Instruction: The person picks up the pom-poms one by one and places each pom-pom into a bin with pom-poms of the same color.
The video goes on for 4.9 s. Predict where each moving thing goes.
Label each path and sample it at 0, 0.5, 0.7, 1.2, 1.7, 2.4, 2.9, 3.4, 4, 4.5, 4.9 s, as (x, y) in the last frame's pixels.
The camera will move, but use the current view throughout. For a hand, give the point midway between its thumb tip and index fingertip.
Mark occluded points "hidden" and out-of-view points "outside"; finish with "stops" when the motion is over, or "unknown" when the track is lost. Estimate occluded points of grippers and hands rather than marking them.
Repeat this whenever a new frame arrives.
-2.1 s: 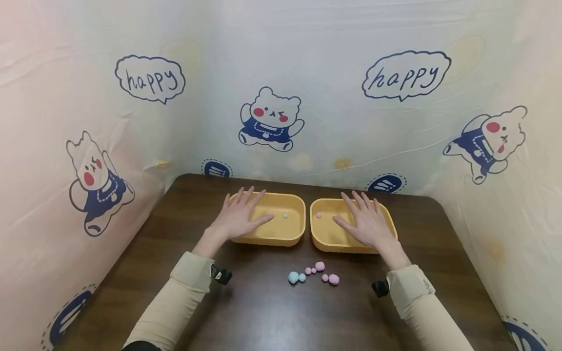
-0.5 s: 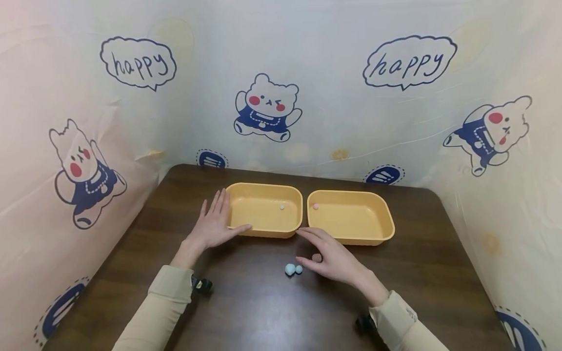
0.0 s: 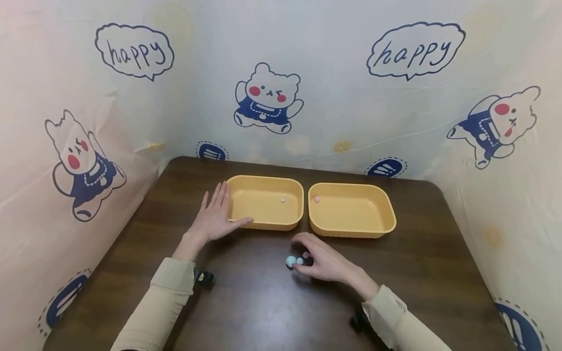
large light blue pom-pom: (291, 261) (291, 261) (291, 261) (291, 261) (292, 257) (290, 247) (288, 241) (286, 229) (283, 218) (281, 208) (279, 200)
right hand: (284, 254) (281, 259) (282, 261) (282, 262) (282, 260) (281, 251) (278, 245) (276, 233) (274, 221) (272, 211) (270, 203)

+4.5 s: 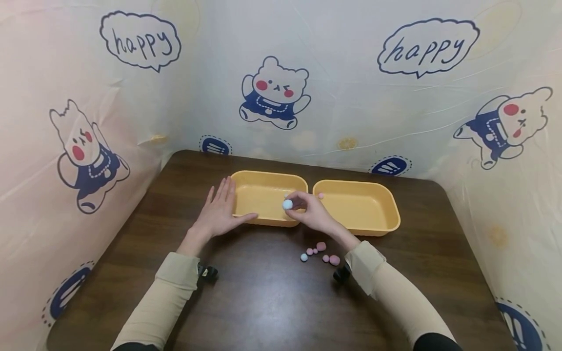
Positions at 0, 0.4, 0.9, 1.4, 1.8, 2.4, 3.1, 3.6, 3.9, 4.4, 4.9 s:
large light blue pom-pom: (287, 205) (284, 197) (279, 190) (277, 186) (276, 187) (278, 192) stops
right hand: (277, 207) (275, 199) (270, 193) (267, 190) (266, 188) (275, 185) (292, 207) (299, 226) (304, 236) (300, 248) (297, 254)

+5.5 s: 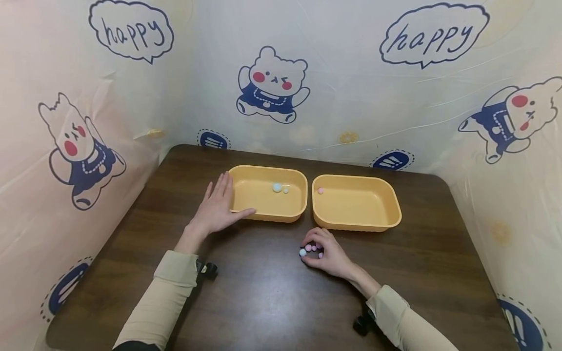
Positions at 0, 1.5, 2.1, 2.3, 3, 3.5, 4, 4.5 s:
small light blue pom-pom: (302, 252) (302, 237) (296, 222) (295, 217) (288, 199) (281, 188) (272, 180) (269, 183)
right hand: (294, 254) (293, 240) (286, 225) (285, 219) (280, 201) (273, 189) (263, 182) (261, 185)

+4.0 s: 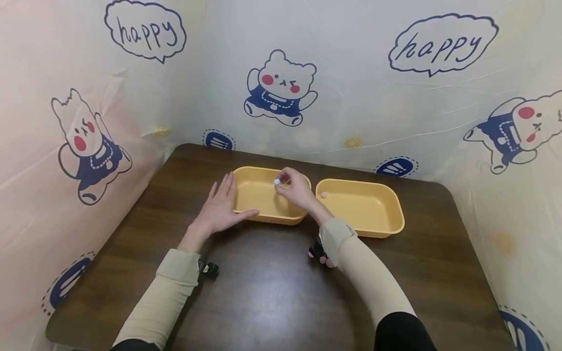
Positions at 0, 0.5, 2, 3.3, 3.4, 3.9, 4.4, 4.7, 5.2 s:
right hand: (268, 183) (265, 187) (310, 187) (367, 204) (368, 205) (372, 204) (374, 205) unknown

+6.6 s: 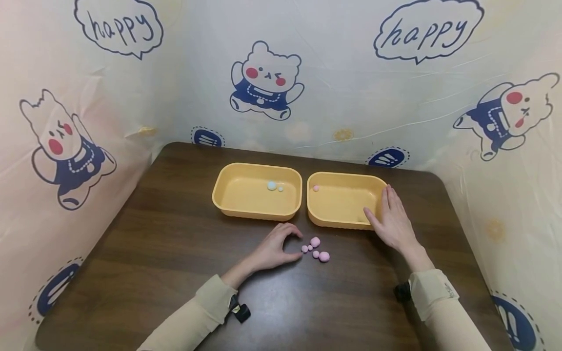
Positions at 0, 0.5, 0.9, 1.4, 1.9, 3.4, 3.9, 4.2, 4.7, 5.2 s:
small pink pom-pom: (304, 249) (304, 247) (303, 244) (301, 242) (301, 239) (308, 217) (316, 198) (320, 191) (325, 182) (325, 179)
left hand: (294, 247) (296, 247) (296, 247) (294, 245) (293, 242) (302, 220) (307, 200) (313, 194) (318, 183) (318, 179)

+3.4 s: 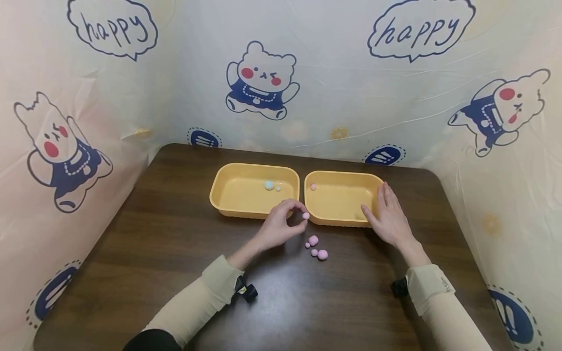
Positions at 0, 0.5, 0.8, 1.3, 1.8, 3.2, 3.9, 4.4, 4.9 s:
small pink pom-pom: (306, 215) (313, 197) (317, 189) (322, 180) (322, 177) (336, 186) stops
left hand: (299, 219) (305, 199) (310, 193) (315, 182) (315, 178) (309, 204) (296, 227) (296, 239) (299, 245)

